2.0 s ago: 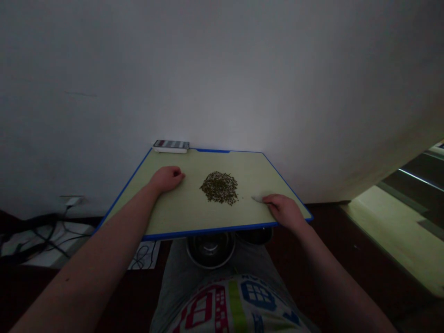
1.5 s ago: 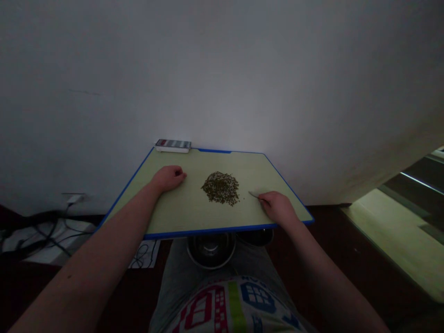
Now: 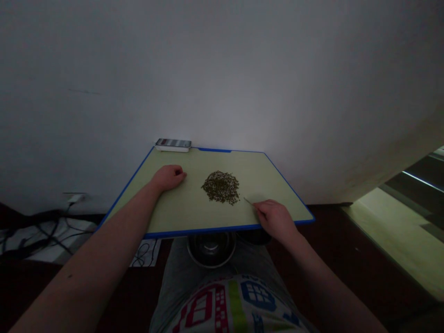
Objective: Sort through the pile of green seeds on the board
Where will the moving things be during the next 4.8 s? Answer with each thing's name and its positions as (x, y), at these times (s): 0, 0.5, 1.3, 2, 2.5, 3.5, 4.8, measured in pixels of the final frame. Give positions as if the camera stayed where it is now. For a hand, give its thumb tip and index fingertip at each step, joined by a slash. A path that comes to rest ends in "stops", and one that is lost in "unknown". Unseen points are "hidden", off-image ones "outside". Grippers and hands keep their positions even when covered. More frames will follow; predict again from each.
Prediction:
clear plastic scraper card: (250, 203) (252, 189) (245, 193) (243, 190) (248, 200) (244, 191) (248, 202)
right hand: (258, 210)/(251, 208) (257, 195)/(254, 194) (253, 198)/(248, 197) (250, 194)/(245, 192) (256, 204)/(251, 203) (251, 195)/(246, 193) (257, 206)/(250, 205)

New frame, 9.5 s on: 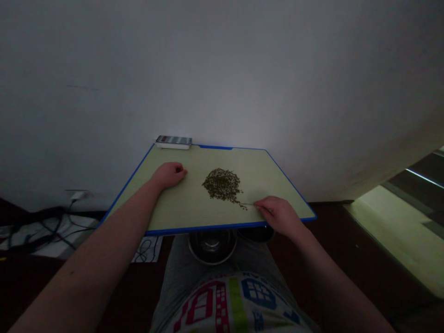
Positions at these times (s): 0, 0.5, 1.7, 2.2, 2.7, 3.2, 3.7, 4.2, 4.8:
clear plastic scraper card: (249, 204) (247, 203) (248, 202) (246, 205) (249, 195) (257, 190) (261, 196) (251, 204) (244, 207)
right hand: (260, 207)/(253, 207) (257, 206)/(250, 206) (257, 209)/(250, 209) (254, 212)/(248, 213) (254, 203)/(252, 205) (264, 197)/(260, 195) (269, 200)/(265, 198) (256, 205)/(253, 198) (250, 207)/(247, 200)

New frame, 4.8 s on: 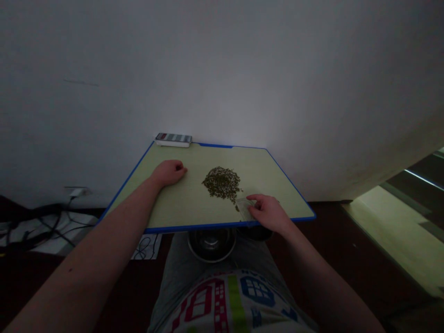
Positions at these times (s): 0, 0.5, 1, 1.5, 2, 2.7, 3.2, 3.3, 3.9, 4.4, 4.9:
clear plastic scraper card: (244, 206) (245, 208) (238, 210) (232, 208) (231, 201) (229, 199) (223, 207) (222, 208) (221, 216) (225, 216) (212, 208)
right hand: (250, 206)/(247, 199) (253, 208)/(248, 200) (243, 208)/(241, 201) (236, 204)/(233, 198) (233, 197)/(226, 191) (234, 199)/(226, 192) (230, 205)/(221, 198) (230, 206)/(220, 200) (230, 213)/(218, 206) (234, 215)/(223, 208) (220, 206)/(209, 201)

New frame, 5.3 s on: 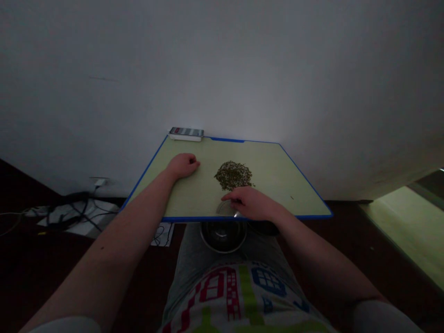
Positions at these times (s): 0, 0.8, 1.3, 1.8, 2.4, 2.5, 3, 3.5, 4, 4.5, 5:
clear plastic scraper card: (226, 209) (266, 197) (258, 194) (255, 193) (253, 195) (253, 194) stops
right hand: (233, 203)/(221, 200) (275, 199)/(270, 195) (267, 197)/(261, 195) (264, 196)/(257, 194) (262, 199)/(256, 196) (263, 198)/(256, 195) (263, 196)/(257, 193) (262, 197)/(256, 194) (262, 197)/(256, 195) (259, 195)/(253, 193) (259, 196)/(253, 194)

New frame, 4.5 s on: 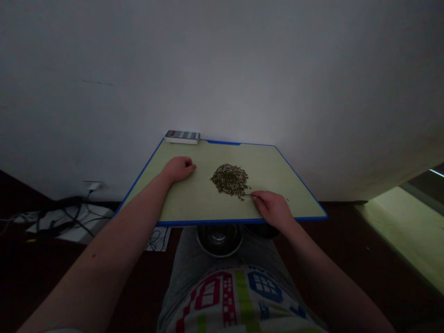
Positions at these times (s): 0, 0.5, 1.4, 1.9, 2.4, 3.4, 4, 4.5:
clear plastic scraper card: (248, 194) (247, 195) (246, 193) (245, 193) (242, 192) (240, 193) (240, 198) (236, 204)
right hand: (255, 198)/(250, 196) (255, 199)/(249, 196) (253, 197)/(248, 194) (251, 195)/(246, 193) (249, 196)/(243, 193) (248, 195)/(243, 194) (248, 195)/(244, 193) (241, 203)/(241, 201)

